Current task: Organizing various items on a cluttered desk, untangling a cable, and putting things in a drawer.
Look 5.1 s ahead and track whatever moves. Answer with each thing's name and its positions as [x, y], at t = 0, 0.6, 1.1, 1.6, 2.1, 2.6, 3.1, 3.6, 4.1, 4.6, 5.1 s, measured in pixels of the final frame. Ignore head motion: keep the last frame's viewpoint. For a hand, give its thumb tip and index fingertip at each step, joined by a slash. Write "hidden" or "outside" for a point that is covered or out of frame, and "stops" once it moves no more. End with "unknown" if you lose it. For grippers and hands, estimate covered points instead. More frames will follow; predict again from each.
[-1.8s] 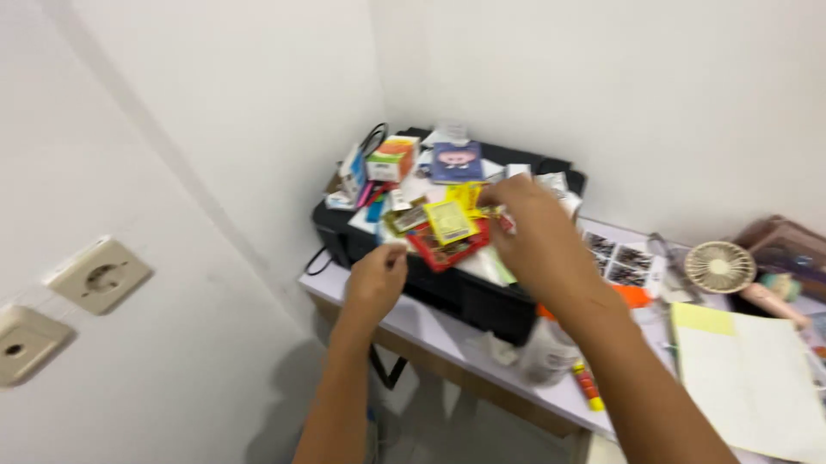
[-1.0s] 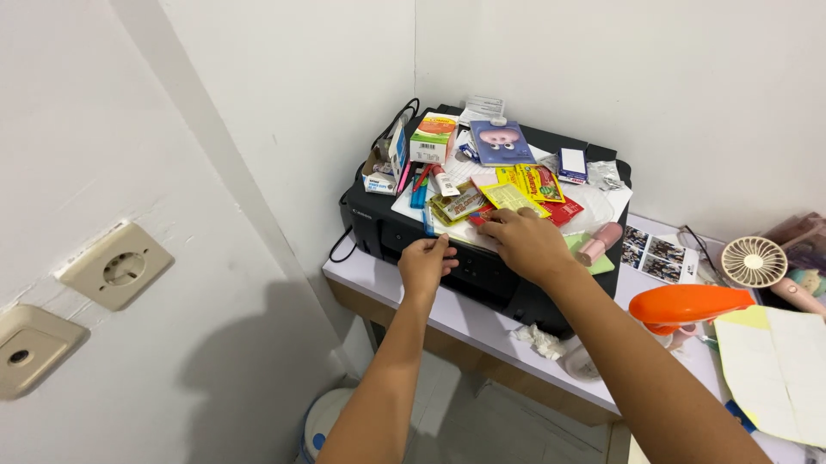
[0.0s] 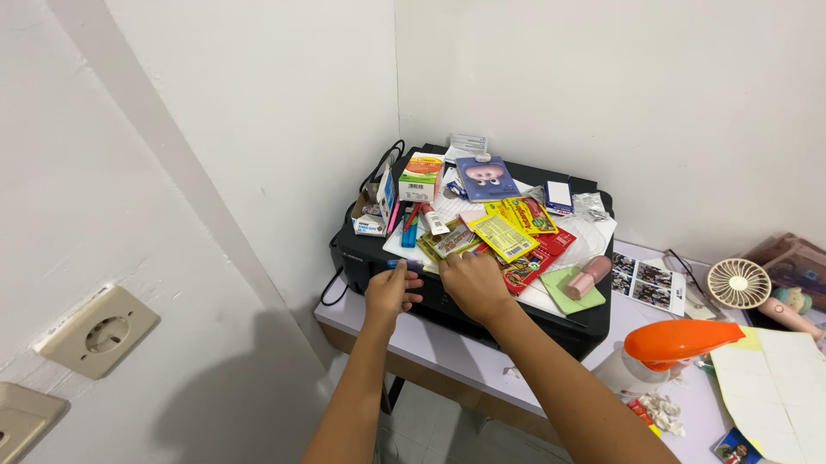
Alfa self-adhesive labels packet: hidden hidden [432, 271] [466, 300] [487, 286] [634, 171] outside outside [802, 365] [766, 365] [749, 369]
white label sheet with yellow backing: [774, 397] [774, 397] [774, 397] [774, 397] [774, 397] [774, 397] [774, 397] [774, 397] [726, 439] outside outside
left hand: [401, 262]/[414, 276] [405, 259]/[412, 274] [398, 250]/[410, 265] [399, 250]/[410, 261] [401, 252]/[409, 265] [409, 256]/[405, 283] outside outside/[812, 365] [785, 364]/[743, 334] [777, 420]/[750, 361] [786, 455]/[780, 415]
right hand: [450, 278]/[451, 273] [452, 277]/[453, 272] [450, 274]/[458, 270] [458, 323]/[445, 292] [509, 301]/[493, 286] [699, 180]/[683, 169] outside outside [788, 426]/[793, 428] outside outside

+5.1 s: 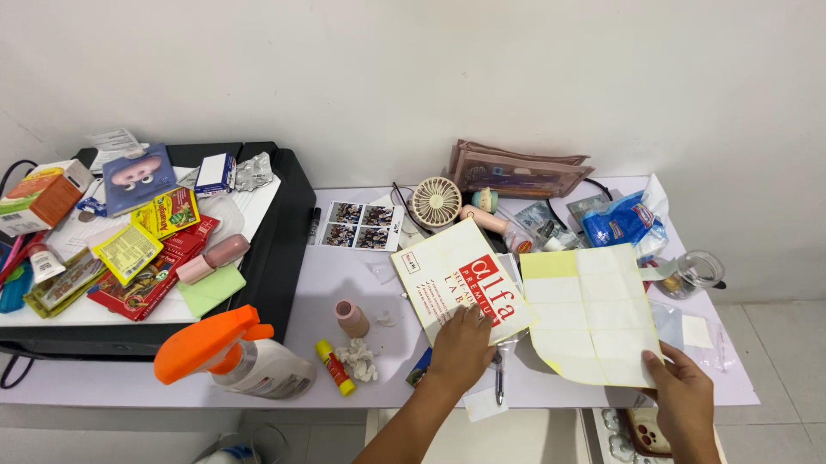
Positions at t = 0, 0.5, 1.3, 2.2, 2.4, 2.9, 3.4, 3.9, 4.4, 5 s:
Alfa self-adhesive labels packet: [461, 284] [454, 281] [445, 279] [435, 294] [434, 295] [431, 292] [435, 301] [435, 299] [436, 297] [442, 302]
white label sheet with yellow backing: [589, 316] [568, 315] [580, 331] [561, 392] [561, 383] [548, 369] [553, 374] stops
left hand: [495, 357]/[488, 319] [489, 338]/[479, 326] [477, 327]/[473, 329] [487, 336]/[481, 337] [487, 341]/[480, 340] [477, 339]/[469, 335] [487, 335]/[481, 327] [484, 338]/[488, 323] [483, 323]/[496, 303] [492, 330]/[498, 310]
right hand: [649, 353]/[651, 344] [605, 363]/[622, 339] [615, 375]/[635, 352] [615, 388]/[624, 367] [616, 381]/[622, 360] [587, 358]/[622, 318] [492, 313]/[500, 286] [491, 327]/[489, 310] [494, 310]/[500, 291] [499, 298]/[518, 283]

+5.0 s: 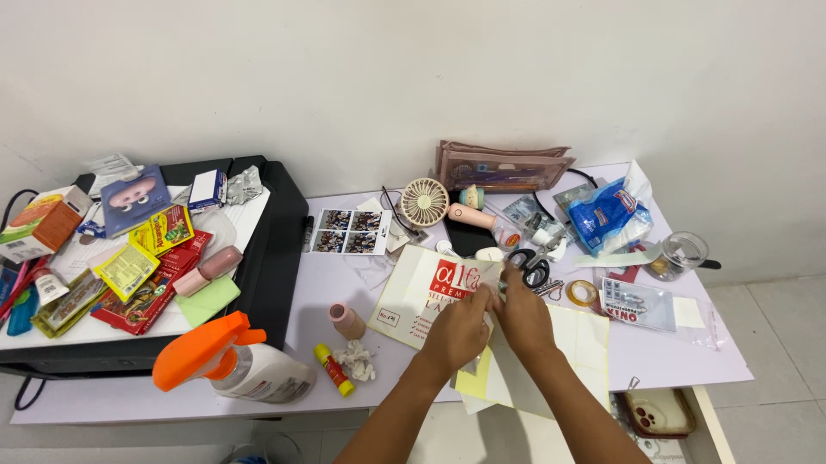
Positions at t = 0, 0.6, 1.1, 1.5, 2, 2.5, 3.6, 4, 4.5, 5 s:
Alfa self-adhesive labels packet: [434, 300] [437, 300] [431, 317] [448, 325] [446, 289] [438, 301] [424, 306] stops
white label sheet with yellow backing: [539, 361] [539, 361] [539, 361] [539, 361] [539, 361] [539, 361] [533, 364] [537, 356] [581, 359] [570, 330]
left hand: [483, 324]/[487, 304] [490, 302]/[484, 294] [475, 300]/[463, 297] [488, 301]/[461, 283] [480, 293]/[472, 270] [488, 300]/[480, 287] [478, 297]/[467, 308] [486, 311]/[475, 311] [488, 312]/[475, 307] [483, 339]/[474, 330]
right hand: [490, 292]/[507, 277] [497, 285]/[500, 268] [485, 280]/[482, 263] [482, 277]/[481, 263] [494, 270]/[494, 257] [491, 257]/[483, 271] [567, 357]/[610, 367] [585, 368]/[599, 357] [655, 367]/[660, 356] [635, 348]/[632, 337]

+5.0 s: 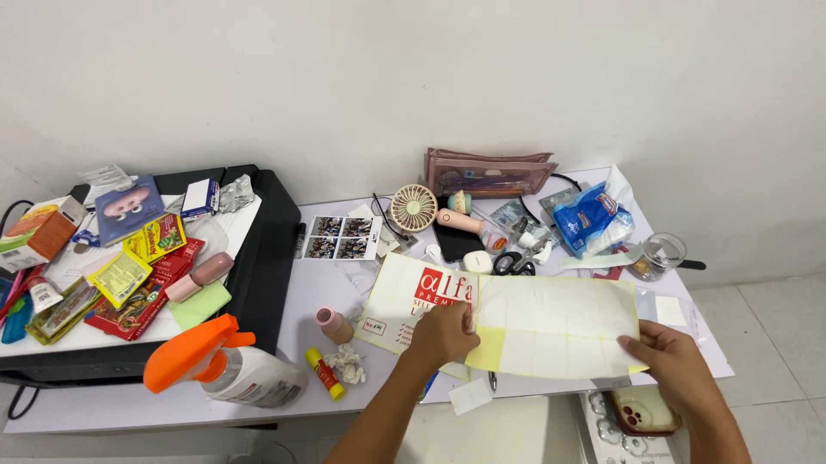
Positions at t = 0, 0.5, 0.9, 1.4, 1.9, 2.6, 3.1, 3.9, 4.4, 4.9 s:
white label sheet with yellow backing: [556, 326] [549, 333] [545, 327] [542, 326] [540, 314] [539, 320] [561, 312] stops
left hand: [472, 337]/[463, 328] [467, 351]/[457, 341] [468, 352]/[456, 340] [461, 356]/[476, 340] [448, 358]/[450, 342] [465, 370]/[446, 342] [485, 333]/[458, 333] [487, 307]/[468, 313] [466, 383]/[450, 295] [465, 388]/[449, 300]
right hand: [620, 342]/[618, 332] [614, 334]/[613, 323] [611, 329]/[608, 320] [605, 333]/[605, 323] [599, 329]/[599, 318] [597, 335]/[597, 324] [599, 339]/[627, 318] [478, 344]/[477, 320] [469, 342]/[472, 349] [483, 372]/[485, 366]

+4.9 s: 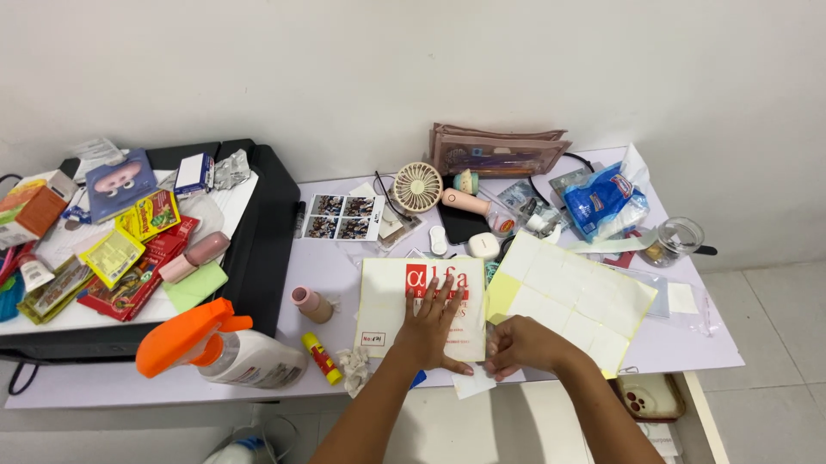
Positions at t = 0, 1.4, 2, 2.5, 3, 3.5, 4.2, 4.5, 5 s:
Alfa self-adhesive labels packet: [422, 308] [416, 308] [414, 321] [412, 323] [414, 322] [414, 321] [422, 321] [426, 317] [437, 318]
white label sheet with yellow backing: [569, 302] [579, 305] [557, 324] [549, 325] [548, 321] [536, 324] [506, 321] [502, 318] [499, 316]
left hand: [470, 379]/[456, 289] [476, 291]/[460, 301] [483, 315]/[472, 319] [478, 358]/[465, 351] [474, 360]/[467, 344] [478, 350]/[466, 341] [486, 344]/[474, 339] [488, 339]/[476, 335] [496, 332]/[487, 328]
right hand: [491, 365]/[493, 359] [640, 313]/[662, 299] [603, 307]/[601, 297] [598, 302]/[602, 286] [599, 304]/[601, 290] [587, 313]/[588, 303] [524, 308]/[519, 307] [514, 309]/[510, 308] [500, 298]/[513, 304]

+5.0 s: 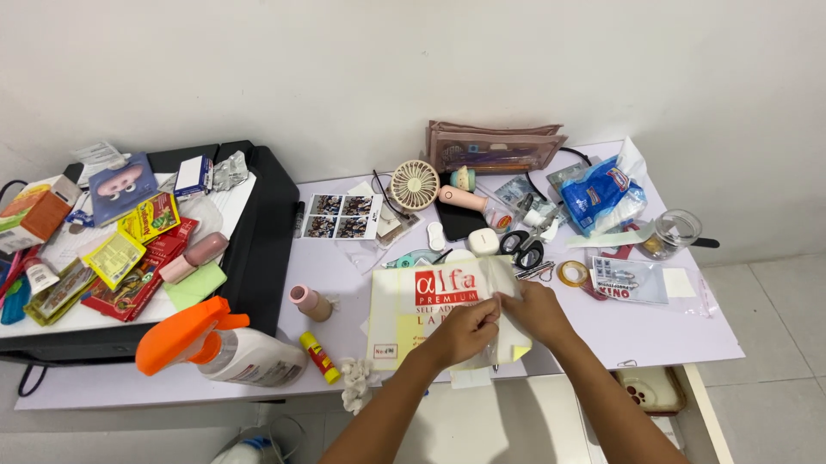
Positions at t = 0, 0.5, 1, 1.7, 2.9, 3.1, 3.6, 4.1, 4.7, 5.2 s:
Alfa self-adhesive labels packet: [434, 314] [434, 318] [450, 312] [451, 314] [477, 301] [475, 306] [471, 300] [471, 296] [471, 304] [470, 297]
white label sheet with yellow backing: [498, 312] [499, 315] [504, 355] hidden hidden hidden hidden hidden hidden hidden
left hand: [493, 329]/[484, 324] [500, 307]/[490, 309] [519, 320]/[518, 317] [525, 310]/[519, 312] [434, 270]/[430, 262] [430, 276]/[429, 269] [421, 272]/[421, 261] [424, 269]/[425, 260] [424, 282]/[422, 275] [421, 277]/[421, 267]
right hand: [497, 295]/[511, 300] [505, 305]/[505, 307] [509, 322]/[497, 326] [511, 313]/[501, 311] [606, 265]/[580, 260] [576, 272]/[559, 271] [553, 309]/[543, 308] [541, 317]/[547, 324] [535, 334]/[544, 331] [565, 313]/[560, 324]

